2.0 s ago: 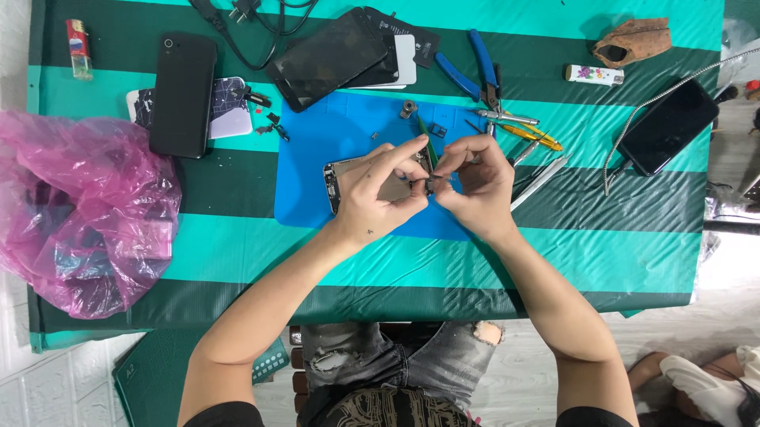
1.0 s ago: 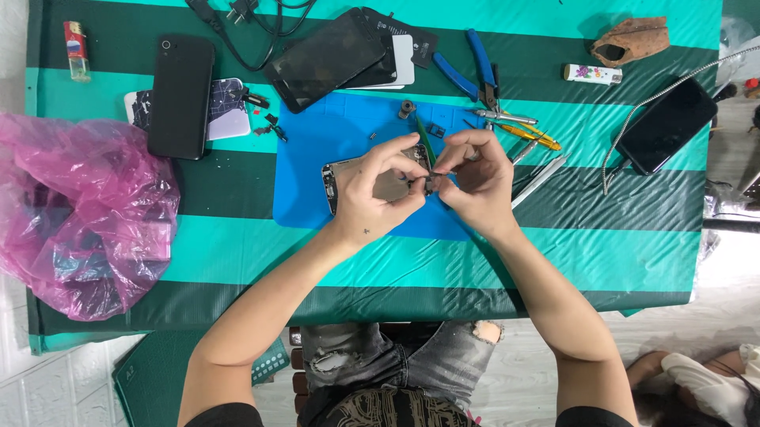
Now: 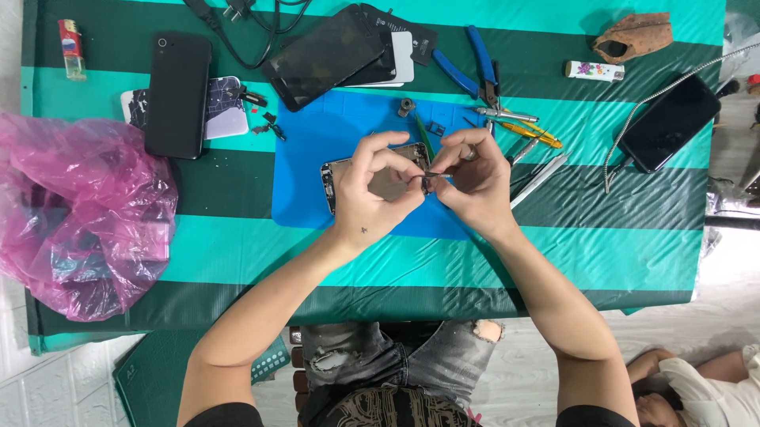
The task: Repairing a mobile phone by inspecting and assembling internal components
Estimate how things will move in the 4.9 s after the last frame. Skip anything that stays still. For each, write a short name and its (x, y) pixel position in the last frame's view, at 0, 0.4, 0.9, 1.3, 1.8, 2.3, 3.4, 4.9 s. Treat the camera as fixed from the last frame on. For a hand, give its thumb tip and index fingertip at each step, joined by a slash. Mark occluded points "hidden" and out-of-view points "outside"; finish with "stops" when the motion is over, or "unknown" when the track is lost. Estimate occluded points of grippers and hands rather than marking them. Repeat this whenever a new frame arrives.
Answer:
small black flex cable component: (427, 180) (428, 181) (428, 180) (428, 181) (430, 182) (429, 176) (430, 181) (382, 145)
left hand: (415, 175)/(413, 139) (415, 176)/(416, 147) (412, 175)/(413, 145) (414, 174)/(414, 143) (414, 179)/(410, 145) (416, 176)/(408, 145) (420, 181)/(416, 161) (357, 121)/(362, 120)
right hand: (431, 177)/(446, 140) (431, 177)/(445, 145) (432, 175)/(445, 145) (430, 176)/(446, 144) (432, 175)/(449, 146) (433, 172)/(446, 139) (434, 175)/(448, 149) (405, 188)/(402, 159)

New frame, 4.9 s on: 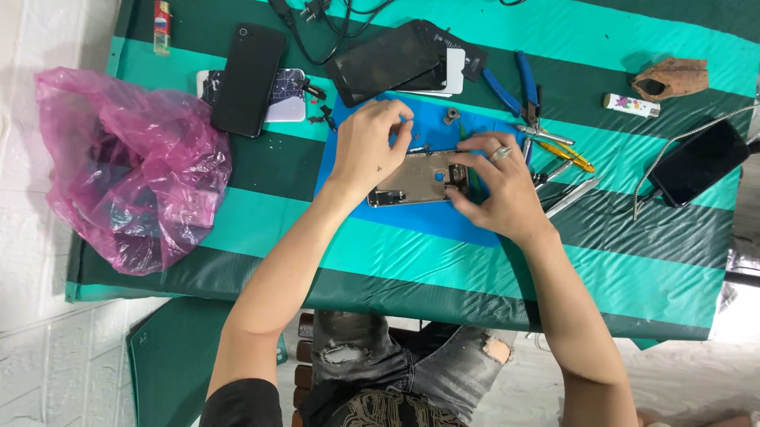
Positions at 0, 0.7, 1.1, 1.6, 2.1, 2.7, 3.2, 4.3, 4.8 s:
gold phone rear housing: (416, 178) (431, 190) (463, 182) (470, 152) (446, 165) (445, 173) (445, 178) (442, 184) (443, 185)
left hand: (408, 121)/(413, 120) (431, 124)/(426, 138) (456, 163)/(468, 162) (416, 208)/(457, 112) (469, 205)/(470, 133) (469, 214)/(469, 148) (469, 218)/(467, 148) (463, 229)/(464, 164) (464, 226)/(457, 170)
right hand: (444, 187)/(447, 159) (449, 219)/(457, 160) (484, 215)/(509, 143) (506, 197)/(531, 141) (484, 209)/(497, 154) (489, 222)/(480, 162) (494, 225)/(478, 161) (478, 236)/(512, 166) (476, 236)/(511, 165)

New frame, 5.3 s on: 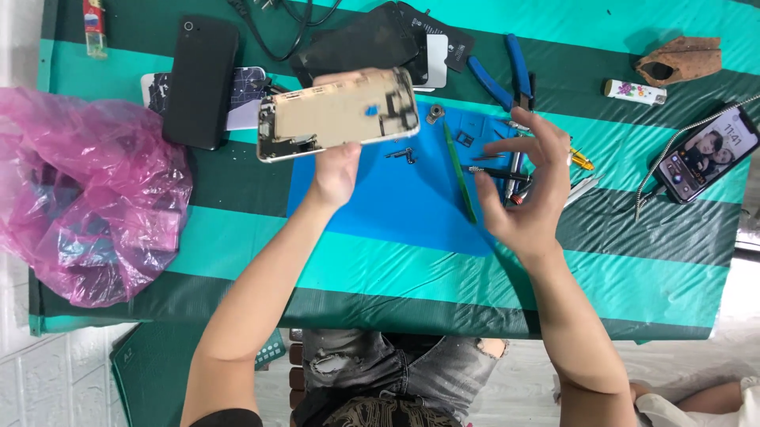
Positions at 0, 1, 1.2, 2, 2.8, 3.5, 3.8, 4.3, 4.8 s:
gold phone rear housing: (338, 114) (359, 112) (360, 110) (368, 140) (416, 138) (422, 134) (422, 134) (419, 140) (420, 141)
tiny metal phone part: hidden hidden hidden (472, 136) (481, 155) (479, 149) (480, 148) (474, 155) (470, 156)
left hand: (358, 160)/(355, 123) (389, 114)/(384, 87) (388, 109)/(382, 82) (404, 164)/(399, 146) (445, 166)/(443, 136) (449, 162)/(447, 150) (449, 162)/(447, 145) (440, 164)/(443, 132) (439, 165)/(446, 128)
right hand: (479, 169)/(531, 115) (416, 142)/(424, 146) (416, 143)/(427, 147) (473, 122)/(473, 111) (479, 155)/(488, 140) (481, 155)/(488, 134) (478, 154)/(490, 133) (473, 161)/(480, 137) (471, 163)/(478, 141)

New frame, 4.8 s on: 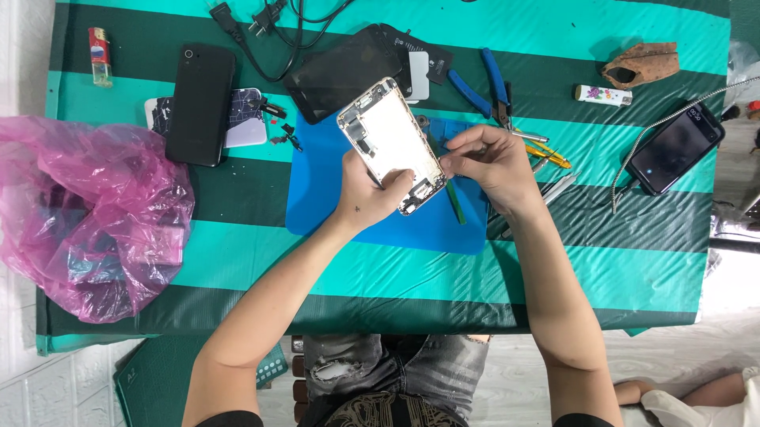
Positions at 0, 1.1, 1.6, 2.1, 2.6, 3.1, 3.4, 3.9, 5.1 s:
left hand: (410, 167)/(413, 133) (414, 169)/(418, 139) (416, 167)/(420, 141) (417, 173)/(420, 145) (416, 174)/(419, 160) (413, 170)/(415, 160) (416, 173)/(417, 162) (418, 177)/(416, 178) (418, 177)/(394, 132)
right hand: (442, 165)/(447, 144) (445, 167)/(449, 145) (444, 170)/(445, 149) (444, 175)/(447, 152) (445, 181)/(445, 149) (443, 180)/(445, 151) (445, 182)/(444, 153) (446, 186)/(448, 153) (422, 195)/(430, 174)

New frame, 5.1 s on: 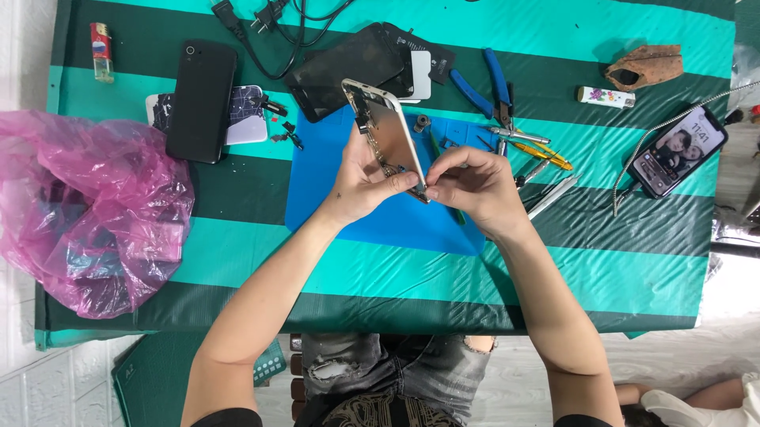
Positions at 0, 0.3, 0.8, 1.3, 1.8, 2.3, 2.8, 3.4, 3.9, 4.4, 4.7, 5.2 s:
gold phone rear housing: (387, 138) (387, 138) (391, 135) (394, 131) (395, 129) (405, 125) (411, 123) (413, 143) (420, 154) (419, 154) (415, 149) (410, 146)
tiny metal phone part: hidden hidden hidden (434, 170) (446, 149) (451, 144) (451, 145) (445, 148) (442, 155) (441, 160) hidden hidden
left hand: (419, 176)/(396, 131) (420, 175)/(397, 128) (420, 166)/(388, 101) (417, 152)/(392, 108) (401, 152)/(389, 97) (398, 144)/(385, 87) (393, 145)/(382, 92) (434, 192)/(390, 96) (440, 207)/(414, 111) (439, 204)/(412, 114) (432, 192)/(409, 110) (424, 185)/(406, 106)
right hand: (423, 195)/(431, 174) (423, 193)/(427, 181) (428, 177)/(431, 168) (440, 167)/(445, 165) (447, 159)/(450, 142) (455, 148)/(459, 139) (454, 148)/(453, 140) (446, 150)/(447, 140) (443, 157)/(444, 138) (444, 168)/(446, 130) (442, 172)/(446, 132) (444, 165)/(450, 131)

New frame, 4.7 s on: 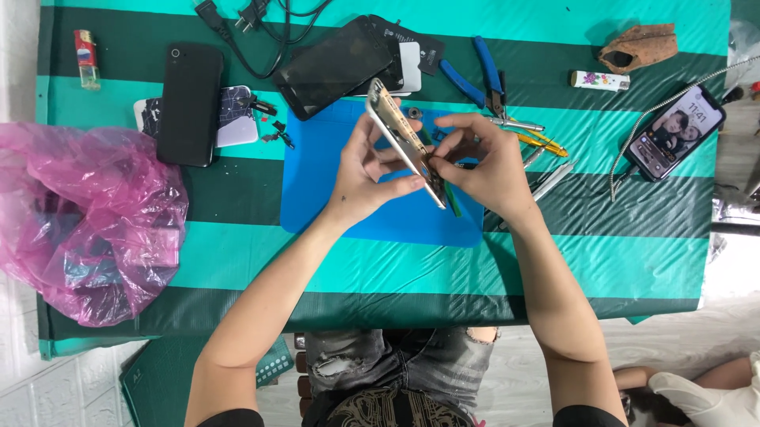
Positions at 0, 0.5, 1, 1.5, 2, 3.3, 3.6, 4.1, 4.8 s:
left hand: (424, 186)/(397, 103) (415, 179)/(393, 99) (418, 184)/(398, 101) (419, 188)/(401, 104) (420, 190)/(404, 105) (424, 193)/(409, 108) (424, 190)/(414, 118) stops

